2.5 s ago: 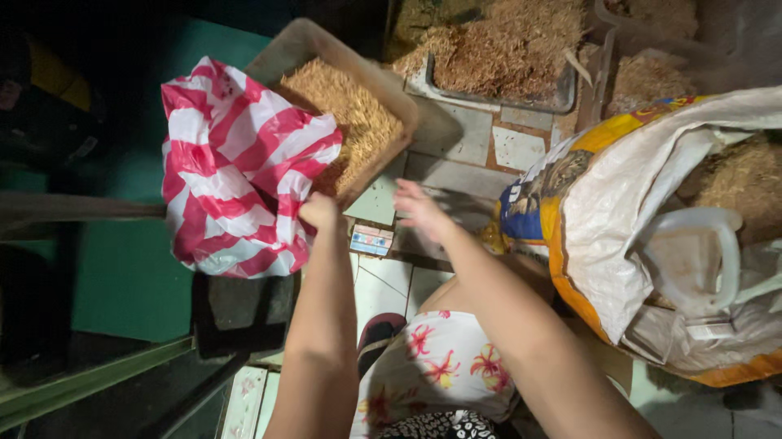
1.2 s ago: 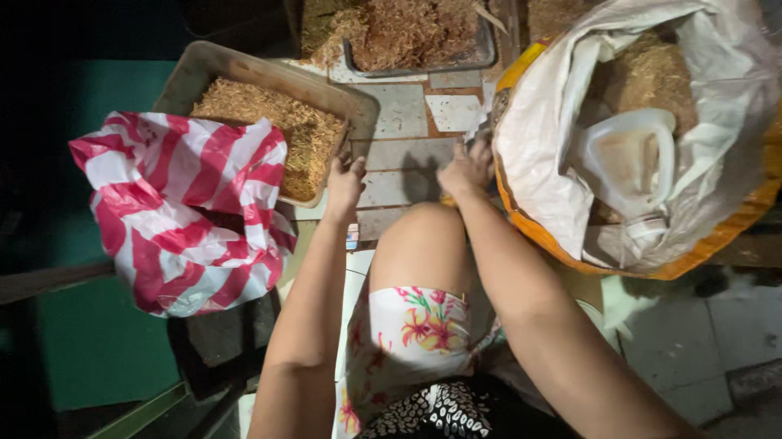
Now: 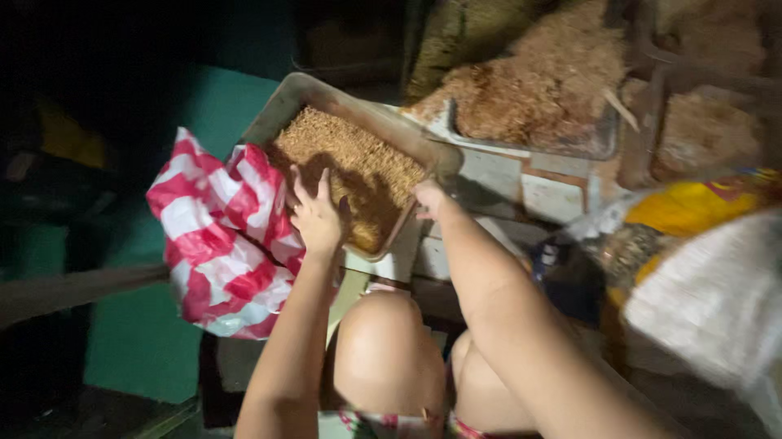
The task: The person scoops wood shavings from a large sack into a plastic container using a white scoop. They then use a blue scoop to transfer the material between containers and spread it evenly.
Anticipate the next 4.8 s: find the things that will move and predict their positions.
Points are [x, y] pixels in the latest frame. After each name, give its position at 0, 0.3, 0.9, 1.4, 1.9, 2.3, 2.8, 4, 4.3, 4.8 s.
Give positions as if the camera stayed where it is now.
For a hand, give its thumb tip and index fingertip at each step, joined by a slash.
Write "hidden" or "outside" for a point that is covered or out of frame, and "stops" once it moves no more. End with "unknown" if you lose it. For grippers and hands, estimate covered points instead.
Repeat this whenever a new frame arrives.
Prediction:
translucent plastic tub of light wood shavings: [348, 165] [293, 128] [290, 114] stops
dark shallow tray of soiled wood shavings: [538, 73] [538, 73] [532, 65] [534, 79] [511, 77] [522, 76] [537, 90] [538, 81] stops
light blue slotted litter scoop: hidden hidden hidden hidden hidden hidden hidden [523, 318] [512, 310] [442, 169]
left hand: [345, 201]/[324, 170] [310, 200]/[286, 174] [356, 193]/[337, 178] [365, 196]/[354, 179] [366, 197]/[354, 178] [366, 198]/[355, 180] [393, 195]/[387, 175] [447, 294]/[444, 267] [406, 265]/[406, 244] [375, 208]/[362, 179]
right hand: [410, 187]/[416, 182] [365, 152]/[378, 132] [526, 133]/[522, 136] [516, 140]/[508, 139] [503, 145]/[498, 142] [512, 145]/[506, 143] [510, 172]/[509, 175] [500, 340]/[530, 330] [481, 319]/[495, 321] [450, 193]/[459, 177]

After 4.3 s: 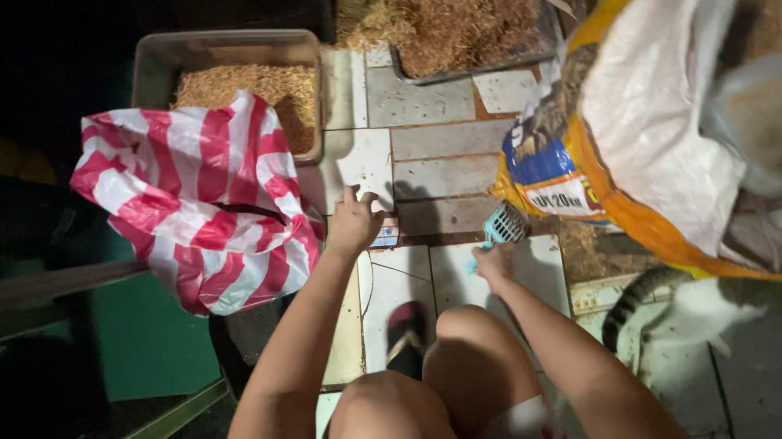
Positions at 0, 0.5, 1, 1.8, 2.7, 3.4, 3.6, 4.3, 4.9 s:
light blue slotted litter scoop: [500, 232] [387, 115] [370, 98] [377, 59] [380, 32] outside [371, 41] [370, 51] [362, 35]
left hand: [380, 216]/[374, 197] [335, 174]/[313, 148] [326, 158]/[311, 142] [324, 143]/[316, 125] [328, 141]/[314, 123] [323, 148]/[312, 117] stops
right hand: [473, 250]/[487, 247] [403, 136]/[406, 117] [392, 119]/[380, 111] [376, 85]/[378, 76] [390, 58]/[390, 63] [373, 22]/[381, 19] [367, 61]/[371, 57] [381, 79]/[377, 57] [380, 60]/[370, 41]

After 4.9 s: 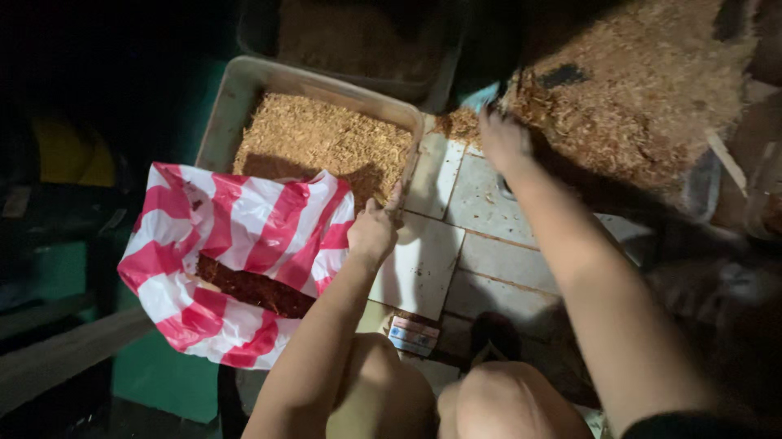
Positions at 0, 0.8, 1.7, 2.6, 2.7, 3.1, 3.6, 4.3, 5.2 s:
light blue slotted litter scoop: [481, 100] [473, 155] [455, 151] [471, 169] [473, 166] [418, 199] [426, 182] [451, 178] [453, 176]
left hand: [396, 227]/[400, 185] [389, 225]/[398, 190] [380, 219]/[386, 185] [380, 216]/[380, 183] [380, 216]/[380, 183] [383, 215]/[379, 185] [384, 209]/[387, 198] [387, 214]/[386, 193] [387, 218]/[385, 198]
right hand: [492, 134]/[487, 108] [475, 199]/[483, 174] [470, 178]/[475, 169] [472, 192]/[470, 193] [470, 209]/[470, 205] [431, 231]/[427, 232] [414, 191]/[414, 193] [439, 185]/[436, 185] [443, 179]/[439, 180]

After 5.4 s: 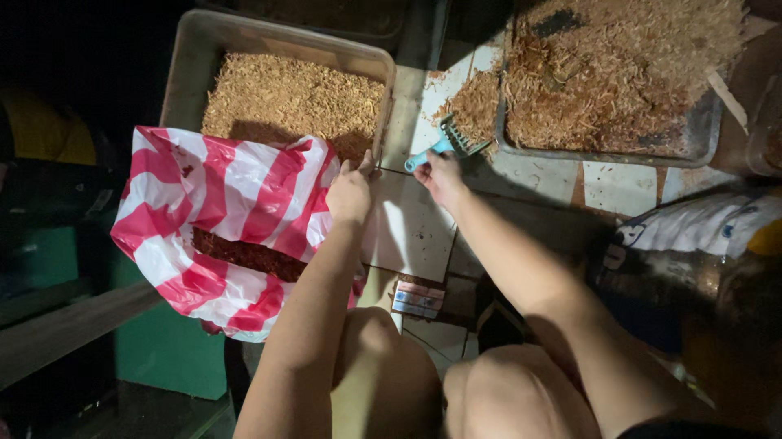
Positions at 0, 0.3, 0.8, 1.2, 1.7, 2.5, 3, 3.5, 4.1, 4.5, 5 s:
light blue slotted litter scoop: [448, 140] [444, 140] [467, 108] [510, 92] [440, 138] [443, 138] [528, 81] [487, 91] [616, 70] [472, 69] [465, 136]
left hand: [376, 173]/[373, 152] [368, 171]/[374, 150] [374, 171]/[373, 151] [367, 174]/[370, 151] [363, 171]/[369, 150] [362, 172]/[365, 153] [371, 177]/[367, 156] [358, 173]/[371, 153] [360, 171]/[368, 150] [371, 173]/[369, 152] [369, 172]/[372, 152]
right hand: [428, 152]/[428, 151] [433, 163]/[427, 161] [464, 137]/[454, 133] [508, 125]/[497, 123] [428, 152]/[420, 153] [423, 148]/[421, 146] [518, 101]/[512, 96] [479, 125]/[475, 123] [597, 116]/[617, 92] [480, 99]/[483, 72] [461, 173]/[475, 146]

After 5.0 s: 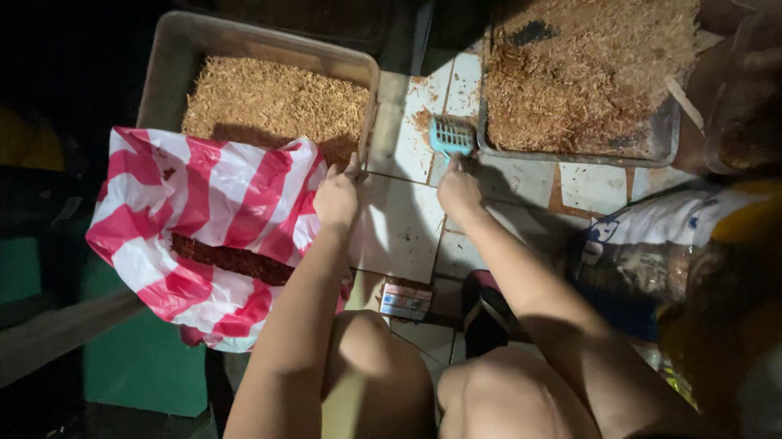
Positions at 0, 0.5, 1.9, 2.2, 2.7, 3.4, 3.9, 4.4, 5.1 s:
dark shallow tray of soiled wood shavings: [586, 49] [586, 49] [622, 50] [592, 49] [589, 60] [565, 37] [600, 55] stops
light blue slotted litter scoop: [451, 138] [448, 133] [472, 118] [436, 128] [467, 172] [485, 185] [521, 172] [485, 217] [488, 178]
left hand: [357, 174]/[360, 155] [351, 178]/[358, 151] [528, 114]/[532, 91] [481, 90]/[497, 93] [478, 96]/[486, 93] [451, 136]/[452, 134] [400, 162]/[396, 152] [370, 185]/[360, 154] [375, 191]/[356, 153]
right hand: [447, 175]/[461, 148] [453, 171]/[460, 149] [483, 150]/[499, 127] [464, 168]/[467, 166] [490, 192]/[504, 187] [506, 229]/[502, 203] [532, 209]/[532, 199] [499, 248]/[494, 239] [487, 219]/[485, 212]

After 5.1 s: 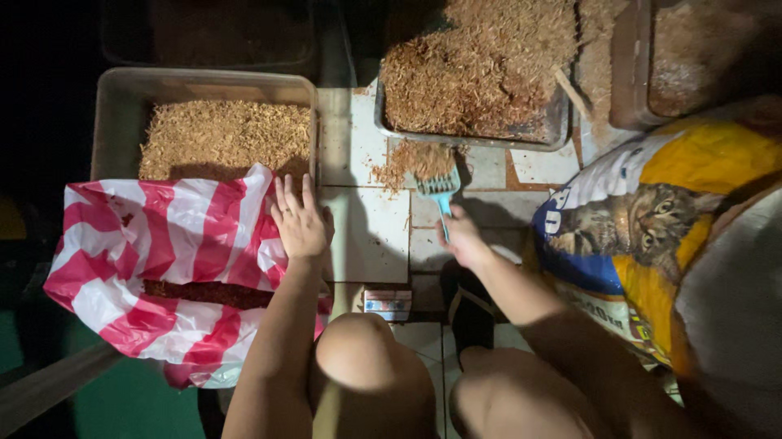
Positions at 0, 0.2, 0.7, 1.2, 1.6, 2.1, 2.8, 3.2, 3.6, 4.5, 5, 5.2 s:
dark shallow tray of soiled wood shavings: [477, 51] [477, 51] [477, 51] [477, 51] [477, 51] [477, 51] [477, 51] [477, 51] [503, 47] [484, 96] [442, 193] [424, 196]
light blue slotted litter scoop: [437, 180] [440, 156] [456, 145] [380, 177] [421, 166] [475, 178] [468, 166] [473, 150] [568, 121] [590, 108] [542, 137] [518, 125]
left hand: [327, 207]/[303, 175] [324, 206]/[302, 174] [321, 207]/[300, 174] [321, 209]/[300, 176] [321, 211]/[301, 175] [322, 209]/[302, 175] [319, 208]/[301, 175] [347, 204]/[321, 169] [451, 135]/[456, 146] [418, 206]/[420, 230] [403, 303]/[397, 299] [386, 327]/[380, 324]
right hand: [443, 218]/[441, 213] [451, 198]/[447, 192] [478, 185]/[481, 167] [428, 195]/[400, 182] [473, 193]/[445, 171] [494, 228]/[493, 200] [465, 197]/[465, 189] [479, 197]/[478, 185] [558, 172]/[569, 141] [584, 173]/[597, 142] [548, 190]/[553, 164] [528, 166]/[531, 140]

